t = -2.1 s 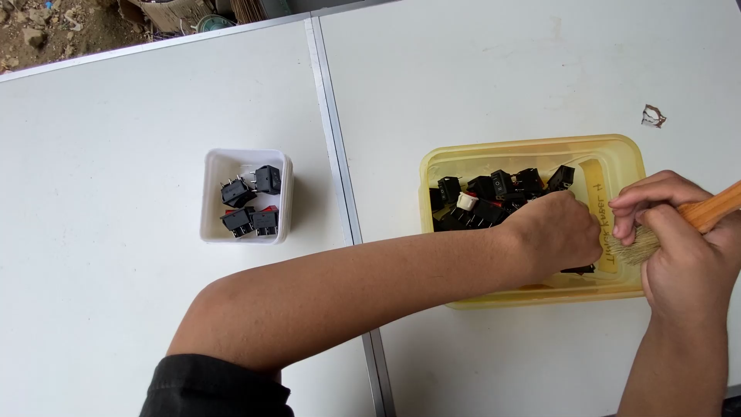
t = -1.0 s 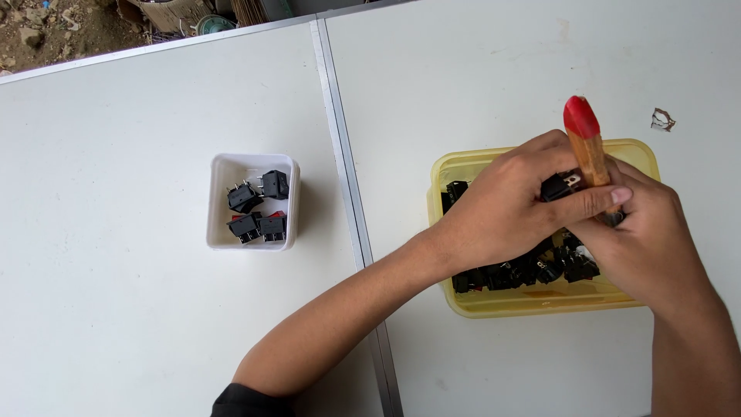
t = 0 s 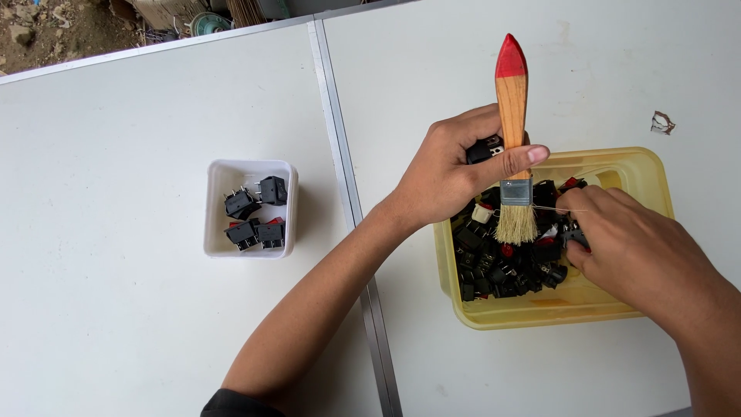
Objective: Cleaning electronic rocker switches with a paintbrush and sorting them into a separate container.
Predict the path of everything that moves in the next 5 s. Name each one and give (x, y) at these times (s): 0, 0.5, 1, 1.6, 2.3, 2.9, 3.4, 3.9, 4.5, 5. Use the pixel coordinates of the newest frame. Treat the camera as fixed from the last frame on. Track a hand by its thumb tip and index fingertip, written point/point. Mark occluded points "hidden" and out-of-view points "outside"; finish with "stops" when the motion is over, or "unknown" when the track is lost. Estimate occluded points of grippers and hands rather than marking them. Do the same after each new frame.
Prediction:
wooden paintbrush with red tip: (514, 139) (505, 139) (489, 138) (483, 134) (473, 125) (421, 124) (428, 135) (429, 136) (430, 138) (424, 134)
black and red rocker switch: (484, 149) (475, 146) (460, 144) (461, 158) (457, 149) hidden hidden hidden hidden hidden
black and red rocker switch: hidden hidden hidden (555, 222) (509, 122) (445, 117) (451, 130) (452, 131) (454, 132) (447, 128)
white round switch with red button: (592, 261) (592, 261) (592, 261) (592, 261) (592, 261) (575, 267) (592, 278) stops
left hand: (540, 151)/(511, 166) (531, 144)/(507, 165) (506, 125)/(498, 154) (500, 119)/(493, 150) (499, 106)/(524, 97) (437, 99)/(470, 102) (445, 112)/(474, 117) (444, 114)/(474, 120) (448, 116)/(476, 120) (439, 111)/(469, 117)
right hand: (577, 245)/(567, 213) (494, 281)/(478, 239) (488, 261)/(459, 221) (549, 246)/(537, 206) (563, 173)/(553, 147) (593, 283)/(551, 263) (572, 246)/(522, 221) (568, 240)/(545, 230) (573, 234)/(529, 188) (576, 214)/(557, 205)

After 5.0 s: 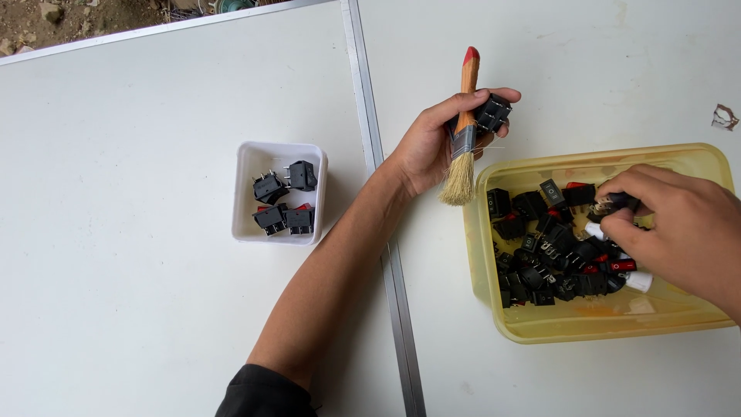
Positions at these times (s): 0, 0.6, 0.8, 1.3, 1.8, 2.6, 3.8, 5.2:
black rocker switch: (616, 205) (630, 218) (635, 223) (648, 236) hidden hidden hidden hidden
right hand: (626, 212)/(603, 202) (525, 227)/(551, 200) (525, 226)/(556, 206) (647, 247)/(629, 223) (527, 300)/(510, 254) (526, 274)/(521, 253) (589, 304)/(583, 282) (528, 278)/(511, 250)

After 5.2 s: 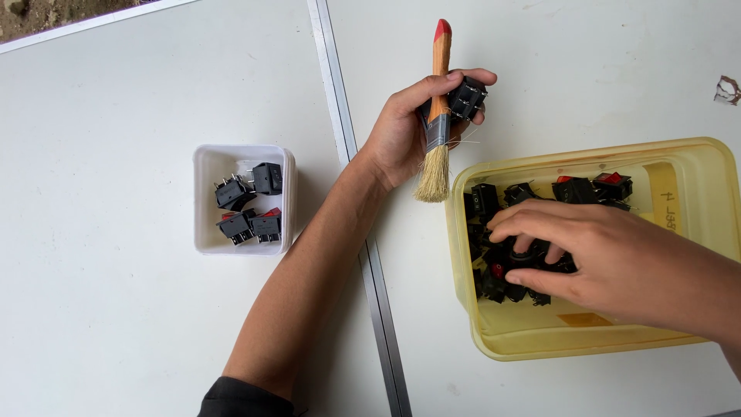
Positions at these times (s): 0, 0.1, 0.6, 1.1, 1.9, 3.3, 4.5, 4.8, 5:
wooden paintbrush with red tip: (439, 109) (440, 108) (429, 98) (392, 209) (338, 313) (412, 340) (410, 369) (402, 370) (416, 368)
black and red rocker switch: (425, 111) (426, 110) (416, 102) (376, 217) (313, 306) (301, 277) (291, 286) (291, 297) (297, 297)
black and red rocker switch: (467, 98) (468, 99) (456, 82) (421, 167) (356, 299) (327, 261) (327, 270) (326, 277) (329, 278)
left hand: (459, 77)/(495, 83) (460, 77)/(495, 84) (446, 59)/(483, 62) (386, 163)/(429, 121) (356, 313)/(366, 281) (322, 275)/(327, 234) (328, 294)/(329, 241) (327, 301)/(332, 253) (329, 295)/(334, 258)
right hand: (513, 278)/(496, 247) (565, 238)/(530, 221) (716, 225)/(698, 209) (476, 315)/(495, 241) (387, 360)/(377, 333) (376, 312)/(369, 293) (374, 331)/(357, 310) (366, 332)/(350, 310) (382, 330)/(368, 303)

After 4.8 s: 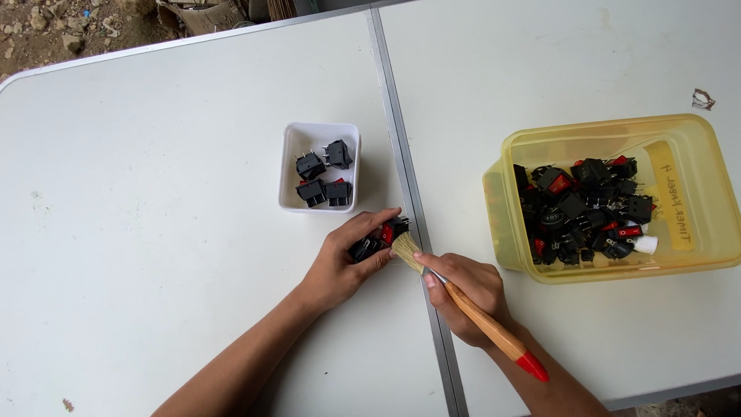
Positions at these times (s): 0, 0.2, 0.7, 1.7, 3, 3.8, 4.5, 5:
wooden paintbrush with red tip: (465, 303) (479, 300) (487, 303) (486, 306) (467, 309) (485, 321) (482, 305) (498, 305)
black and red rocker switch: (395, 231) (396, 233) (401, 239) (398, 242) (393, 241) (397, 244) stops
left hand: (395, 251)/(400, 210) (395, 249)/(402, 214) (400, 255)/(402, 222) (403, 258)/(401, 226) (394, 257)/(399, 227) (397, 257)/(399, 227) (397, 263)/(405, 238) (401, 261)/(404, 233)
right hand: (431, 275)/(417, 255) (446, 271)/(433, 248) (446, 275)/(431, 259) (448, 274)/(435, 259) (429, 277)/(420, 260) (442, 281)/(433, 276) (435, 275)/(429, 264) (450, 274)/(438, 263)

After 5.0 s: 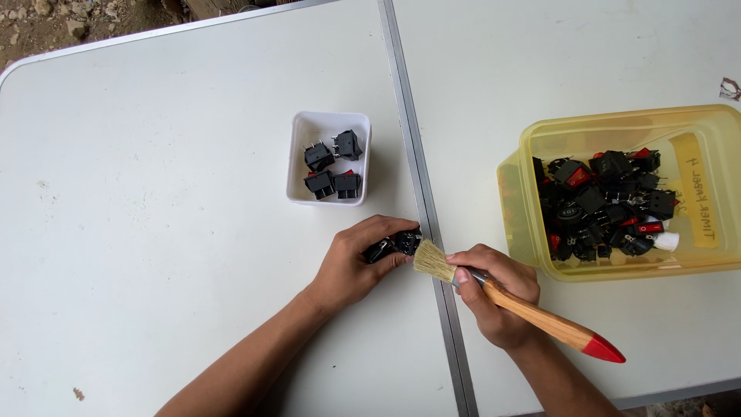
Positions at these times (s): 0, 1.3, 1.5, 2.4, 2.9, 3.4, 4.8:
wooden paintbrush with red tip: (512, 302) (503, 300) (505, 290) (500, 318) (507, 310) (504, 285) (512, 312)
right hand: (463, 270)/(450, 259) (457, 262)/(448, 261) (461, 251)/(452, 252) (451, 278)/(447, 269) (463, 265)/(453, 263) (462, 248)/(452, 252) (472, 271)/(462, 262)

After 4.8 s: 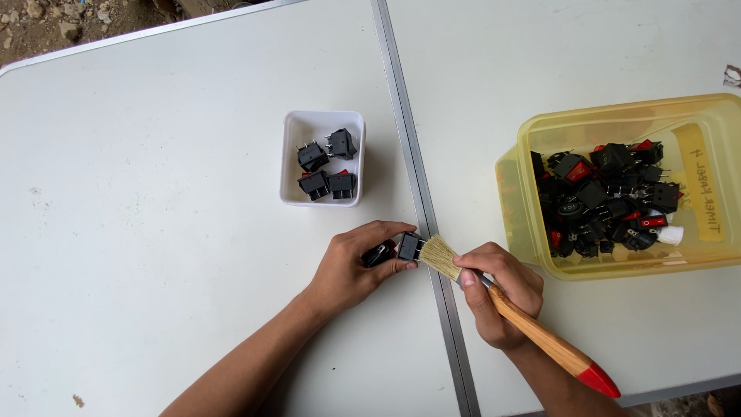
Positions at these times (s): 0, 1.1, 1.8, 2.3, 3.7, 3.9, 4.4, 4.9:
wooden paintbrush with red tip: (512, 313) (453, 307) (452, 309) (449, 302) (517, 332) (506, 312) (507, 293) (512, 288)
black and red rocker switch: (410, 247) (407, 251) (408, 261) (405, 258) (403, 243) (403, 238) (399, 235) (405, 239)
left hand: (414, 266)/(415, 231) (411, 271)/(410, 234) (412, 284)/(401, 248) (416, 283)/(399, 247) (410, 265)/(396, 234) (408, 256)/(400, 224) (404, 251)/(397, 222) (407, 255)/(405, 223)
right hand: (470, 271)/(460, 262) (419, 274)/(420, 265) (429, 271)/(428, 270) (416, 269)/(428, 266) (494, 294)/(471, 260) (480, 284)/(459, 256) (465, 256)/(458, 250) (471, 249)/(458, 246)

